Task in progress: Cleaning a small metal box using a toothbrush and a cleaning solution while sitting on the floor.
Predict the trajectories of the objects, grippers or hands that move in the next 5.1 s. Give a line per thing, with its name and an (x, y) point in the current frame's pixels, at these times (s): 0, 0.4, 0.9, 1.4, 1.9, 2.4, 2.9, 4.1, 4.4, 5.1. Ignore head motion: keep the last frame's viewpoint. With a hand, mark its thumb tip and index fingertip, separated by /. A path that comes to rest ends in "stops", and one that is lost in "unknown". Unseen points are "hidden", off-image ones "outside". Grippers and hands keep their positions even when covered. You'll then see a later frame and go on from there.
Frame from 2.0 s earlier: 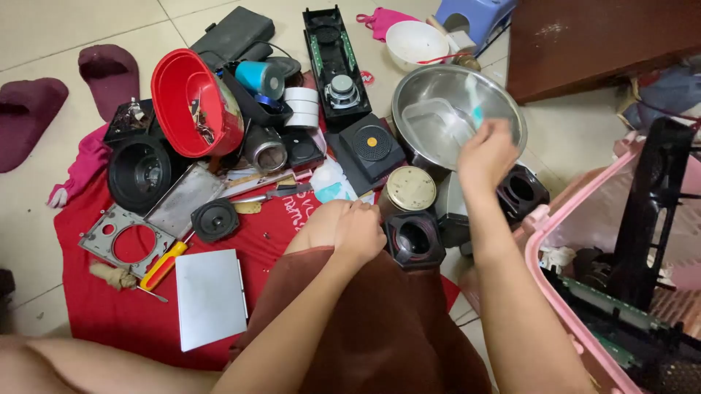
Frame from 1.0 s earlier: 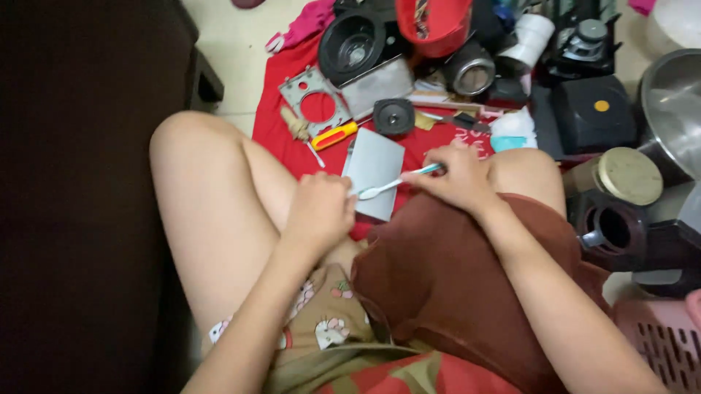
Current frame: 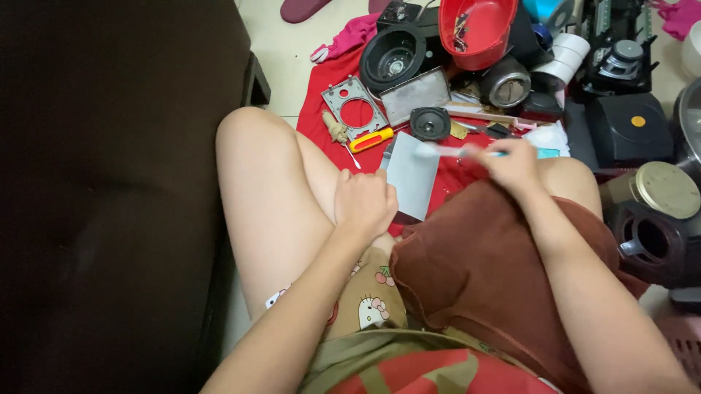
white and teal toothbrush: (469, 152) (468, 155) (444, 172) (441, 173) (442, 174) (439, 189) (438, 169) stops
left hand: (384, 186)/(379, 190) (386, 187)/(380, 187) (384, 185)/(379, 183) (384, 184)/(379, 183) (389, 175)/(380, 187) stops
right hand: (469, 151)/(483, 157) (479, 138)/(484, 157) (443, 178)/(456, 177) (438, 180)/(451, 177) (444, 176)/(451, 176) (439, 197)/(448, 191) (440, 172)/(450, 174) (439, 179)/(449, 180) (442, 173)/(452, 177) (441, 172)/(452, 176)

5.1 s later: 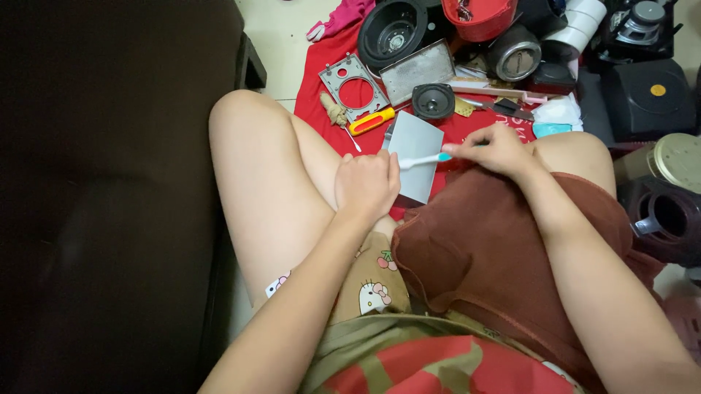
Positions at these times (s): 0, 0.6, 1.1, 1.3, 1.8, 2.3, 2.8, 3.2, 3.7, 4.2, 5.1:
white and teal toothbrush: (444, 156) (444, 145) (454, 129) (454, 128) (449, 131) (447, 133) (444, 146) (451, 140) (451, 146) (445, 154) (435, 179)
right hand: (448, 155)/(460, 158) (449, 150)/(458, 152) (463, 135)/(463, 138) (464, 134)/(465, 140) (459, 138)/(461, 144) (456, 140)/(459, 144) (445, 150)/(461, 155) (454, 144)/(469, 153) (452, 149)/(465, 157) (448, 159)/(448, 156) (433, 185)/(448, 178)

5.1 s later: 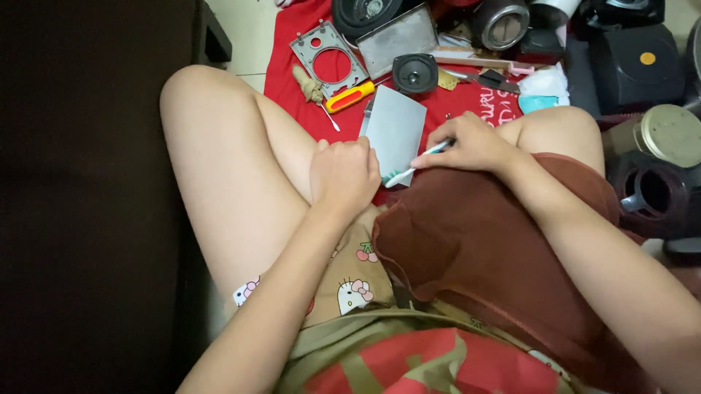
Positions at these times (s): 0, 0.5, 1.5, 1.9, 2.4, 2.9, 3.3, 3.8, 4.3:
white and teal toothbrush: (421, 161) (461, 119) (445, 124) (446, 113) (466, 94) (456, 95) (479, 98) (432, 124) (414, 146)
small silver box casing: (392, 136) (402, 138) (394, 126) (390, 108) (382, 120) stops
left hand: (370, 152)/(362, 159) (364, 138)/(362, 137) (363, 97)/(372, 94) (358, 79)/(367, 80) (337, 84)/(360, 103) (352, 94)/(347, 94) (373, 143)/(369, 130) (399, 180)/(389, 173) (405, 196)/(392, 198)
right hand: (419, 167)/(434, 160) (456, 121)/(473, 128) (442, 126)/(463, 137) (443, 110)/(463, 123) (469, 91)/(471, 106) (461, 115)/(453, 106) (488, 116)/(476, 103) (438, 151)/(421, 147) (394, 185)/(403, 165)

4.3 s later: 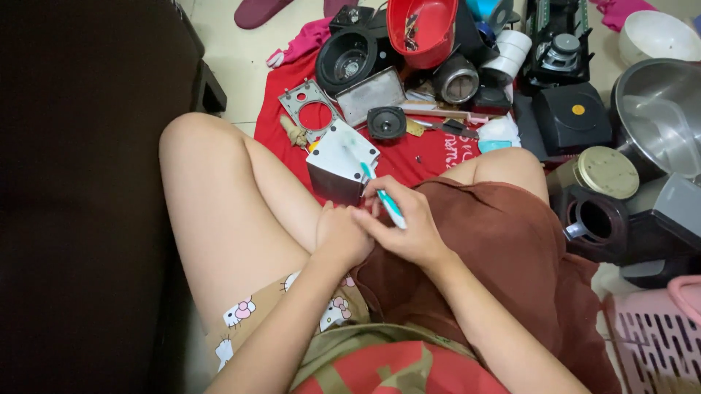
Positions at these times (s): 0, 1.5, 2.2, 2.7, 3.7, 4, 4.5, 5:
white and teal toothbrush: (372, 182) (368, 180) (381, 172) (367, 177) (388, 175) (380, 180) (388, 183) (384, 190)
right hand: (357, 216)/(363, 198) (372, 186)/(359, 185) (384, 178)/(374, 178) (366, 195)/(361, 188) (376, 186)/(381, 200) (372, 191)/(373, 205) (379, 195)/(384, 208) (379, 197)/(383, 216)

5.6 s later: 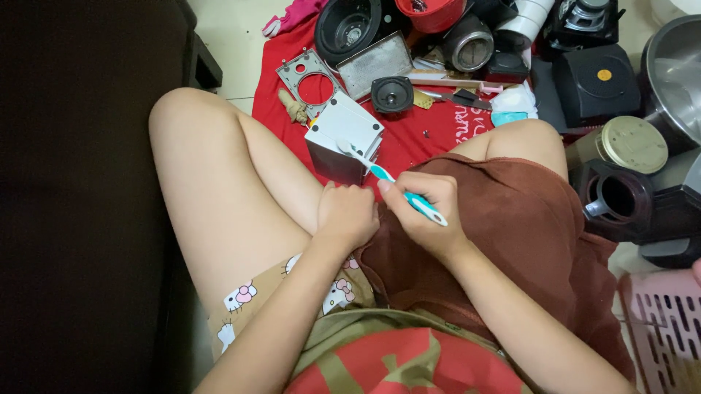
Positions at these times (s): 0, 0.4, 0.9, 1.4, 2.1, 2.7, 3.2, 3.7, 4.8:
white and teal toothbrush: (387, 178) (396, 175) (398, 164) (373, 194) (398, 185) (391, 193) (390, 192) (396, 179) (378, 152)
right hand: (381, 181)/(394, 212) (392, 176)/(403, 207) (391, 170)/(398, 196) (362, 208)/(382, 230) (388, 193)/(410, 220) (379, 204)/(409, 226) (378, 196)/(400, 226) (388, 181)/(407, 214) (368, 175)/(369, 174)

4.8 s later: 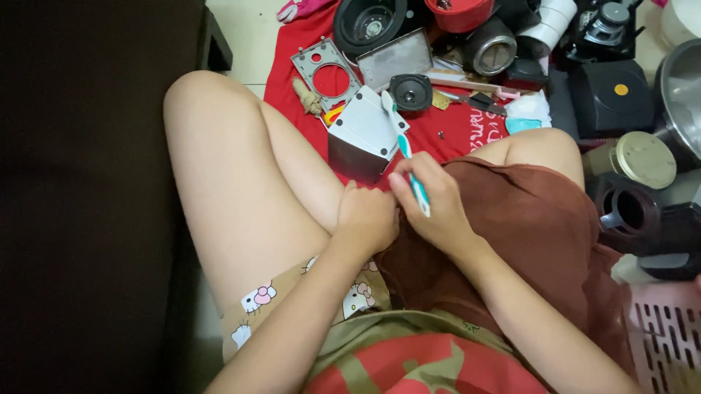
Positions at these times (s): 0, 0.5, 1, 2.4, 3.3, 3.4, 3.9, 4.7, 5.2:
white and teal toothbrush: (405, 151) (394, 180) (442, 172) (482, 153) (412, 158) (417, 134) (428, 115) (416, 135) (422, 132)
small silver box casing: (366, 134) (366, 134) (366, 134) (400, 133) (374, 147) stops
left hand: (394, 215)/(381, 213) (393, 213)/(380, 212) (396, 206)/(386, 208) (374, 110)/(369, 115) (350, 121)/(356, 120) (340, 118)/(347, 120) (328, 160)/(317, 153) (330, 158)/(321, 150) (325, 155)/(320, 147)
right hand: (392, 174)/(393, 173) (391, 197)/(396, 210) (443, 174)/(438, 208) (497, 148)/(469, 156) (411, 177)/(400, 178) (424, 159)/(412, 139) (429, 120)/(435, 133) (424, 139)/(427, 143) (430, 138)/(437, 145)

